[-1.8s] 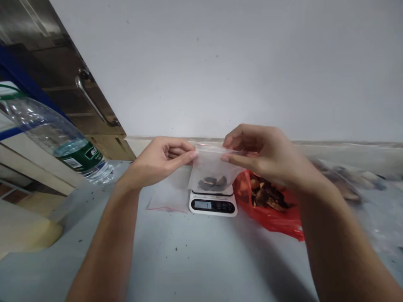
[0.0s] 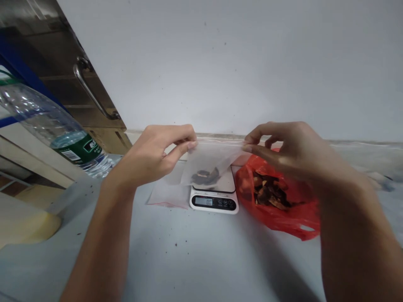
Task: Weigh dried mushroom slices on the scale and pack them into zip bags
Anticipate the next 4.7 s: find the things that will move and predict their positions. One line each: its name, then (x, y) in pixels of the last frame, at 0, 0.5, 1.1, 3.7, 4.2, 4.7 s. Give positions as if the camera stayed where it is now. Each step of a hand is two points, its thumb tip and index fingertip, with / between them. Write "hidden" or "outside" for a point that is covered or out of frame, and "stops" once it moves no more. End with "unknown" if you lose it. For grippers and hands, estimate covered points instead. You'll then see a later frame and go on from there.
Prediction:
clear zip bag: (211, 164) (223, 176) outside (365, 173) stops
bunch of dried mushroom slices: (206, 176) (215, 188) hidden hidden hidden hidden
bunch of dried mushroom slices: hidden hidden hidden (283, 169) (272, 155) (215, 174)
left hand: (190, 142)/(190, 154) (230, 146)/(233, 157) (291, 193)/(295, 195) (196, 197)/(193, 191) (196, 195)/(193, 188) (189, 191)/(186, 183)
right hand: (240, 148)/(247, 153) (222, 175)/(218, 173) outside/(383, 152) (279, 172)/(272, 176) (273, 159)/(264, 159) (217, 177)/(206, 174)

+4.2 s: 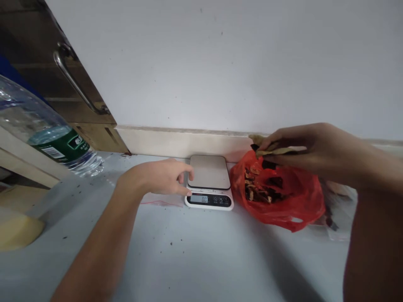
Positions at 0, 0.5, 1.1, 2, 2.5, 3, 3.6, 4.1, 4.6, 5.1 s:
bunch of dried mushroom slices: (268, 151) (210, 171) stops
left hand: (192, 193)/(188, 186) (184, 189)/(181, 181) (183, 188)/(180, 180) (185, 188)/(182, 181) (187, 189)/(180, 185) (184, 187)/(179, 182) (172, 203)/(175, 188) (165, 208)/(173, 193) (170, 211)/(176, 193) (162, 205)/(173, 196)
right hand: (269, 155)/(259, 155) (213, 174)/(201, 172) (209, 163)/(210, 165) (228, 162)/(219, 163) (235, 180)/(236, 179) (242, 170)/(230, 168) (225, 173)/(212, 170) (264, 188)/(269, 194) unknown

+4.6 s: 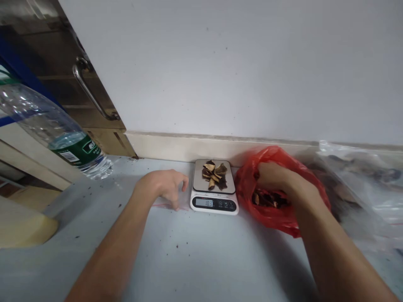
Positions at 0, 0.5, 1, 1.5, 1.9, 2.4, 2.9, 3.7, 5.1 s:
clear zip bag: (169, 200) (172, 197) (182, 170) (192, 170) (205, 171) (190, 170) (188, 175) (189, 180) (181, 180)
bunch of dried mushroom slices: (215, 175) (215, 175) (215, 175) (215, 175) (215, 175) (215, 175) (214, 173) (215, 174) (207, 173)
left hand: (177, 214)/(182, 196) (169, 207)/(179, 199) (182, 168)/(187, 158) (196, 161)/(193, 148) (221, 195)/(220, 137) (198, 182)/(195, 150) (195, 187)/(195, 161) (199, 194)/(199, 168) (195, 185)/(190, 164)

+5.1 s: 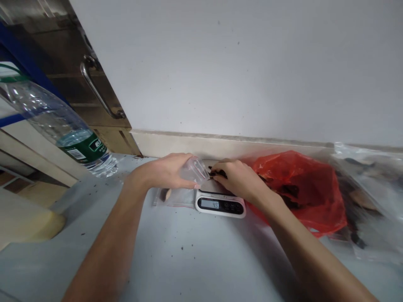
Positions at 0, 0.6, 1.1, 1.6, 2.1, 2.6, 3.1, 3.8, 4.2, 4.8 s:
clear zip bag: (187, 180) (189, 184) (193, 182) (174, 182) (194, 180) (206, 168) (234, 182) (232, 173) (234, 176) (222, 171)
bunch of dried mushroom slices: (212, 174) (222, 168) (178, 196) (160, 191) (184, 193) (199, 187) (239, 201) (233, 182) (234, 184) (219, 179)
left hand: (201, 186)/(196, 164) (204, 194)/(200, 174) (216, 189)/(211, 173) (185, 184)/(188, 164) (210, 186)/(208, 167) (215, 165)/(216, 146) (219, 160)/(219, 159) (224, 153)/(227, 159) (228, 158)/(222, 172) (206, 149)/(205, 160)
right hand: (218, 176)/(211, 179) (217, 170)/(214, 172) (205, 176)/(200, 167) (209, 180)/(200, 183) (215, 166)/(208, 163) (223, 166)/(237, 172) (222, 155)/(244, 165) (228, 153)/(231, 164) (232, 160)/(233, 169) (251, 157)/(247, 162)

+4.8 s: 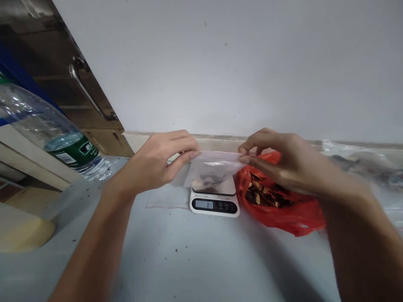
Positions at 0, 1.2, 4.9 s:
clear zip bag: (213, 172) (239, 183) outside
red plastic bag of mushroom slices: (280, 199) (280, 199) (279, 176)
bunch of dried mushroom slices: (208, 180) (222, 194) (368, 156)
left hand: (196, 151)/(195, 162) (240, 150)/(250, 152) (248, 184)/(260, 189)
right hand: (240, 157)/(237, 162) (238, 170)/(238, 183) (301, 188)/(299, 191)

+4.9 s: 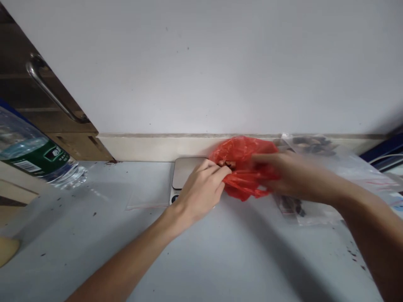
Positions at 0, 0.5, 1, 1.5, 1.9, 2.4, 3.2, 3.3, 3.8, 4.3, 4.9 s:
red plastic bag of mushroom slices: (244, 168) (253, 181) (247, 179) (245, 179) stops
bunch of dried mushroom slices: hidden hidden hidden (227, 172) (237, 171) (226, 154) (190, 172) stops
left hand: (219, 177)/(230, 181) (235, 216)/(233, 214) (238, 215)/(227, 204) (235, 212)/(223, 203) (229, 193)/(225, 188) (170, 181)/(172, 168) (165, 186)/(170, 172) (167, 185)/(171, 172) (173, 180)/(178, 167) (145, 213)/(150, 200) (145, 202)/(149, 204)
right hand: (261, 177)/(259, 179) (244, 165)/(234, 167) (227, 181)/(233, 185) (226, 177)/(221, 186) (240, 173)/(231, 174) (220, 155)/(215, 150) (199, 172)/(181, 161) (200, 170)/(184, 160) (196, 159)/(192, 159) (204, 154)/(202, 155) (194, 162)/(194, 160)

